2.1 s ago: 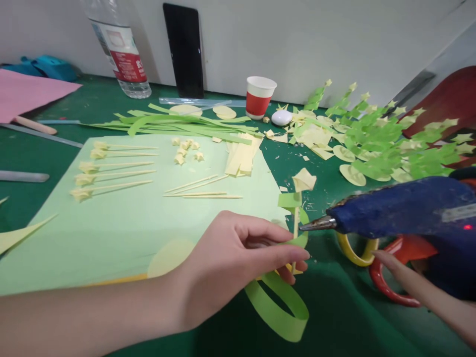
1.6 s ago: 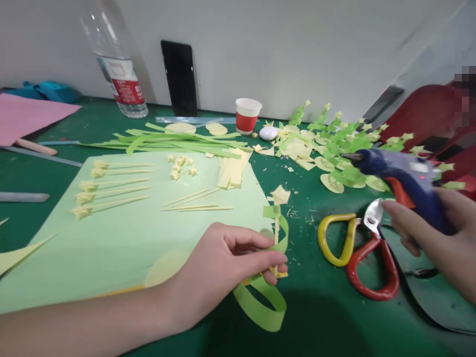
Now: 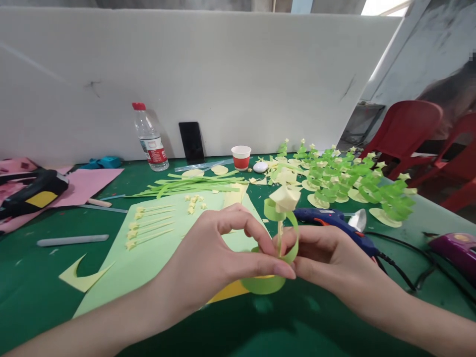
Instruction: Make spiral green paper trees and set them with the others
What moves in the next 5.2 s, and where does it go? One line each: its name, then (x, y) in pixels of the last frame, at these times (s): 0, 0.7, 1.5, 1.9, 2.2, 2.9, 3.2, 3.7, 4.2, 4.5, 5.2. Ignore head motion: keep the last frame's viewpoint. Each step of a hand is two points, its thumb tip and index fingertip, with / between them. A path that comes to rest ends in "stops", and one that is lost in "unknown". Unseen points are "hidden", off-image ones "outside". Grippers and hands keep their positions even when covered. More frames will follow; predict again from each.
green spiral paper tree with star-topped stick: (279, 240) (274, 246) (274, 241) (273, 236) (272, 235) (272, 237) (258, 235) (260, 237) (284, 204) (297, 193) (286, 205)
left hand: (294, 270)/(267, 269) (271, 255)/(257, 257) (269, 248)/(250, 252) (278, 245)/(256, 243) (283, 243)/(261, 245) (287, 247)/(262, 249) (282, 245)/(265, 245) (287, 245)/(265, 249) (262, 210)/(258, 199) (256, 207)/(261, 207) (275, 231)/(273, 238)
right hand: (270, 267)/(279, 276) (269, 272)/(275, 280) (270, 273)/(274, 280) (267, 268)/(269, 279) (268, 273)/(270, 284) (277, 277)/(273, 286) (275, 276)/(270, 284) (276, 271)/(272, 287) (280, 238)/(278, 243) (292, 220)/(291, 229) (280, 234)/(282, 233)

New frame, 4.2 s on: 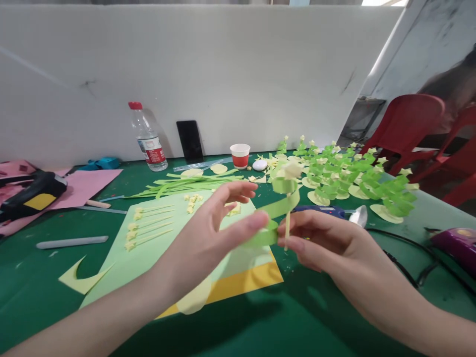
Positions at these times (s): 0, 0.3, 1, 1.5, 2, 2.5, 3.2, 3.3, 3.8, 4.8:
green spiral paper tree with star-topped stick: (283, 203) (295, 192) (285, 203) (276, 204) (271, 201) (272, 205) (272, 208) (272, 209) (284, 195) (281, 212)
left hand: (259, 210)/(256, 198) (254, 207)/(260, 206) (274, 230)/(272, 238) (282, 236)/(283, 248) (279, 233)/(282, 253) (281, 240)/(290, 243) (275, 235)/(285, 241) (276, 236)/(284, 240) (261, 211)/(268, 218) (276, 239)/(283, 245)
right hand: (279, 237)/(277, 243) (291, 220)/(290, 229) (279, 234)/(281, 232) (278, 229)/(274, 234) (271, 256)/(290, 267) (276, 250)/(301, 268) (274, 250)/(294, 271) (274, 252)/(296, 274) (283, 229)/(288, 244) (269, 253)/(292, 271)

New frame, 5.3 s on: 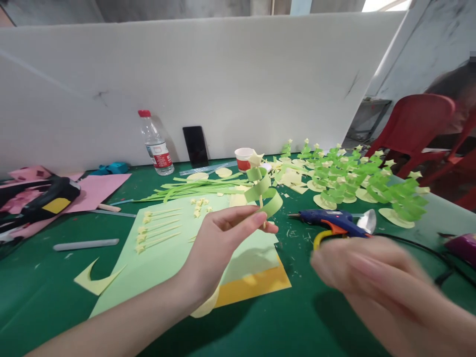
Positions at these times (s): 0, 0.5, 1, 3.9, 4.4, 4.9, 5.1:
green spiral paper tree with star-topped stick: (261, 188) (268, 204) (278, 227) (272, 226) stops
blue hot glue gun: (333, 221) (333, 221) (333, 221) hidden hidden (368, 190) (348, 214)
left hand: (268, 209)/(273, 216) (276, 224)/(275, 225) (285, 248)/(283, 253) (275, 248)/(276, 252) (278, 249)/(275, 255) (278, 247)/(275, 252) (281, 249)/(276, 255)

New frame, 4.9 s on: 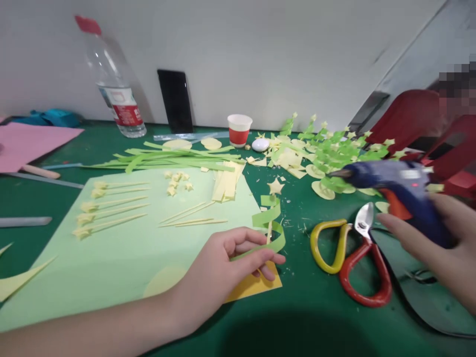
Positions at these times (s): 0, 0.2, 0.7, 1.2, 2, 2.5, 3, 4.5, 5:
green spiral paper tree with star-topped stick: (270, 220) (270, 219) (297, 217) (306, 214) (309, 227) (313, 228) (307, 226) (309, 232) (309, 236)
blue hot glue gun: (394, 183) (353, 208) (374, 221) (374, 221) (374, 221) hidden hidden hidden hidden
left hand: (276, 248)/(270, 252) (281, 250)/(271, 256) (306, 264)/(293, 270) (294, 258)/(281, 259) (301, 274)/(280, 283) (298, 268)/(268, 281) (303, 270)/(264, 268) (296, 249)/(261, 252) (299, 258)/(278, 267)
right hand: (372, 214)/(393, 218) (347, 225)/(374, 237) (373, 204)/(351, 198) unknown

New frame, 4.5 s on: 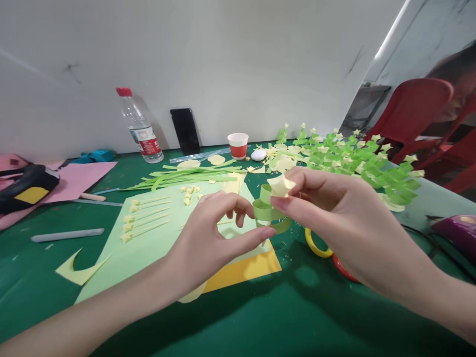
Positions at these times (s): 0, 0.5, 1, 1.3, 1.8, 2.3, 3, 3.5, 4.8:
green spiral paper tree with star-topped stick: (271, 208) (273, 211) (277, 210) (279, 203) (271, 202) (266, 210) (255, 217) (258, 217) (230, 194)
pale yellow paper circle: (194, 294) (194, 294) (194, 294) (194, 294) (194, 294) (194, 294) (194, 294) (194, 294) (191, 278)
left hand: (272, 224)/(250, 230) (273, 229)/(263, 240) (277, 236)/(262, 233) (275, 246)/(260, 191) (274, 234)/(253, 189) (274, 231)/(259, 191) (256, 206)/(251, 205) (256, 207)/(253, 214) (230, 182)/(225, 190)
right hand: (273, 200)/(287, 216) (272, 202)/(283, 217) (272, 193)/(286, 210) (278, 181)/(291, 199) (271, 190)/(285, 204) (269, 200)/(278, 214) (258, 208)/(267, 227) (255, 206)/(258, 218) (200, 284)/(200, 290)

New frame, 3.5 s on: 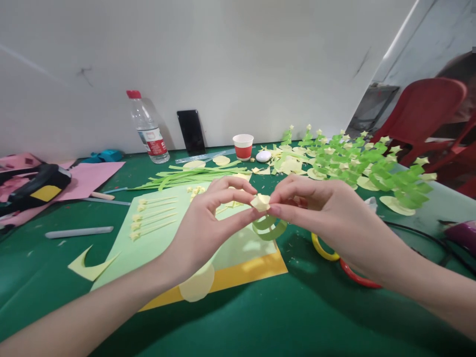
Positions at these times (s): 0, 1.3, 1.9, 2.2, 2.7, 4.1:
green spiral paper tree with star-topped stick: (267, 218) (238, 195) (246, 212) (256, 227) (262, 232) (251, 226)
blue hot glue gun: hidden (341, 216) (341, 216) (341, 216) (348, 213) (306, 235)
pale yellow paper circle: (197, 284) (198, 277) (256, 246) stops
left hand: (265, 208)/(261, 215) (238, 183)/(234, 190) (248, 203)/(243, 213) (255, 224)/(255, 234) (264, 229)/(260, 237) (254, 224)/(248, 229)
right hand: (264, 207)/(267, 219) (207, 283)/(207, 289) (310, 236)/(291, 230) (366, 217)/(369, 212) (345, 223)/(368, 230) (309, 262)/(330, 247)

